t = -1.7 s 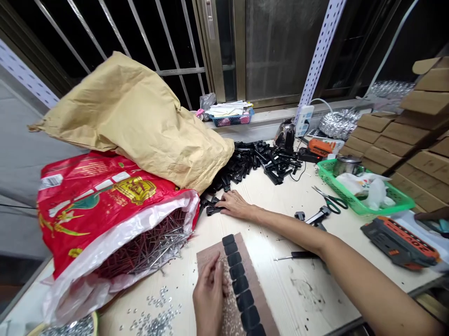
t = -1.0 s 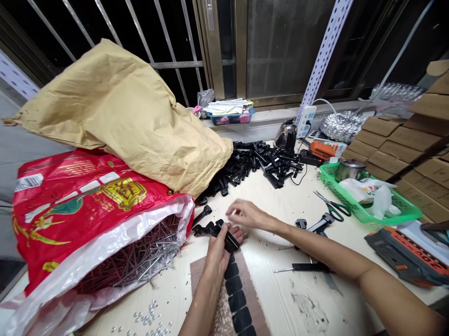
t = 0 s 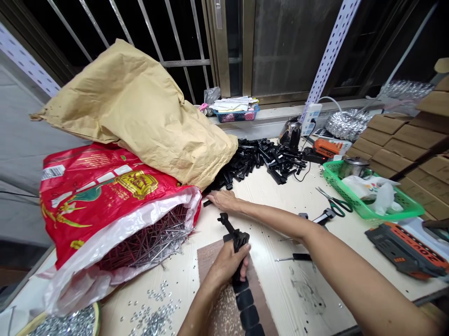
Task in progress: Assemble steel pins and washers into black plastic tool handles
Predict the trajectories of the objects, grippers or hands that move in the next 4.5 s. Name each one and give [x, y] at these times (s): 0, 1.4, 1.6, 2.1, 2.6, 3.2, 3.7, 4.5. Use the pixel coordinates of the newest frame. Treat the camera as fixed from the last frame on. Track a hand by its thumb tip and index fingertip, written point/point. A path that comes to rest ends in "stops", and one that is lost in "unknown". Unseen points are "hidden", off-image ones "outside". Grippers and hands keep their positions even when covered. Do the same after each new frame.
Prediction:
bunch of black plastic handles: [237, 243] [207, 254] [230, 258] outside outside outside outside [149, 319]
left hand: [252, 241]/[247, 261] [216, 252]/[214, 234] [219, 270]/[230, 245] outside/[146, 301] outside/[146, 307] [178, 322]/[173, 306] [153, 331]/[148, 318] [173, 313]/[156, 302]
right hand: [209, 197]/[211, 198] [233, 201]/[234, 204] [233, 245]/[239, 243] [165, 324]/[161, 315] outside/[139, 322] [160, 310]/[153, 289] [184, 240]/[184, 240] [144, 307]/[162, 288]

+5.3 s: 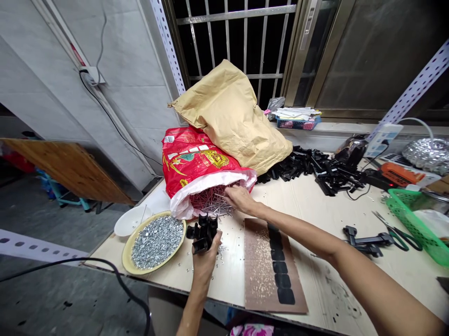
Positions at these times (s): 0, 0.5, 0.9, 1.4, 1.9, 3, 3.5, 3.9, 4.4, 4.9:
bunch of black plastic handles: [203, 232] [214, 230] [198, 235] [208, 225] [217, 225] [221, 222] [224, 220] [206, 221] [208, 222] [217, 217]
steel pin: hidden hidden hidden [229, 190] [218, 207] hidden hidden hidden hidden hidden
left hand: [222, 231]/[217, 234] [227, 234]/[219, 226] [220, 235]/[216, 237] [224, 230]/[218, 227] [230, 230]/[224, 226] [233, 229]/[226, 221] [237, 229]/[228, 220] [221, 229]/[211, 221] [223, 226]/[215, 222] [230, 223]/[223, 219]
right hand: [226, 198]/[226, 197] [222, 212]/[224, 211] [236, 197]/[237, 200] [242, 189]/[239, 189] [226, 214]/[221, 208] [231, 188]/[231, 168] [227, 199]/[223, 191] [232, 197]/[233, 198] [235, 201]/[234, 201] [235, 186]/[233, 170]

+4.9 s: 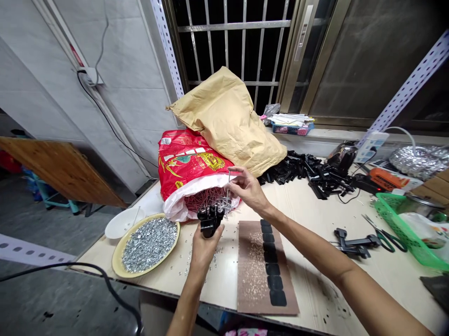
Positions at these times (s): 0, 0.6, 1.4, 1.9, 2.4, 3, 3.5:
bunch of black plastic handles: [210, 220] [219, 220] [205, 213] [221, 206] [264, 200] stops
single black handle with pin: hidden hidden hidden hidden hidden [285, 217] [284, 266]
left hand: [223, 225]/[217, 222] [235, 223]/[229, 219] [225, 214]/[218, 209] [234, 212]/[226, 209] [262, 208]/[262, 202] [282, 219]/[289, 197] [272, 269]/[279, 243]
right hand: [229, 189]/[228, 173] [224, 212]/[222, 202] [263, 209]/[261, 210] [264, 212]/[261, 211] [290, 210]/[286, 210] [291, 208]/[286, 217] unknown

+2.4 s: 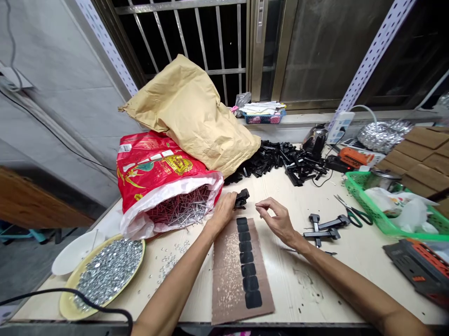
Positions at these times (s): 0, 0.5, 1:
single black handle with pin: hidden [258, 216] [254, 272]
left hand: [238, 208]/[238, 201] [255, 218]/[260, 195] [244, 276]/[247, 249]

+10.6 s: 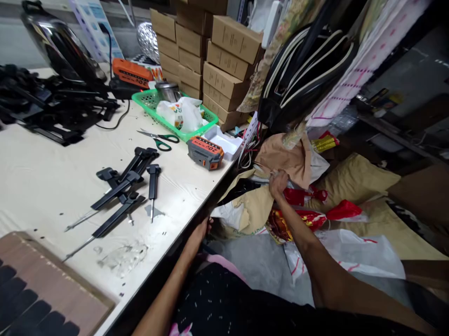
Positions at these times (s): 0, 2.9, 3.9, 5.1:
tan woven sack of black handles: [249, 201] [239, 222] stops
left hand: [209, 212]/[212, 220] outside outside unknown
right hand: [263, 176]/[266, 170] [201, 251]/[207, 258] [95, 238]/[99, 241] [98, 196]/[105, 199]

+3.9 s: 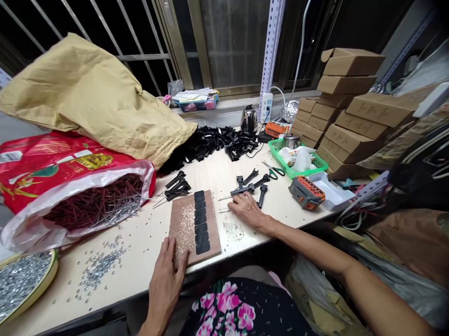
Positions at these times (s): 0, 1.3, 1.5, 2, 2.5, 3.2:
bunch of assembled black handles with pins: [250, 188] [250, 182] [243, 184] [251, 150] hidden hidden
right hand: [234, 205]/[234, 208] [240, 185]/[241, 188] [239, 189]/[239, 184] [254, 153]/[253, 148] [323, 240]/[321, 219] [164, 196]/[167, 194]

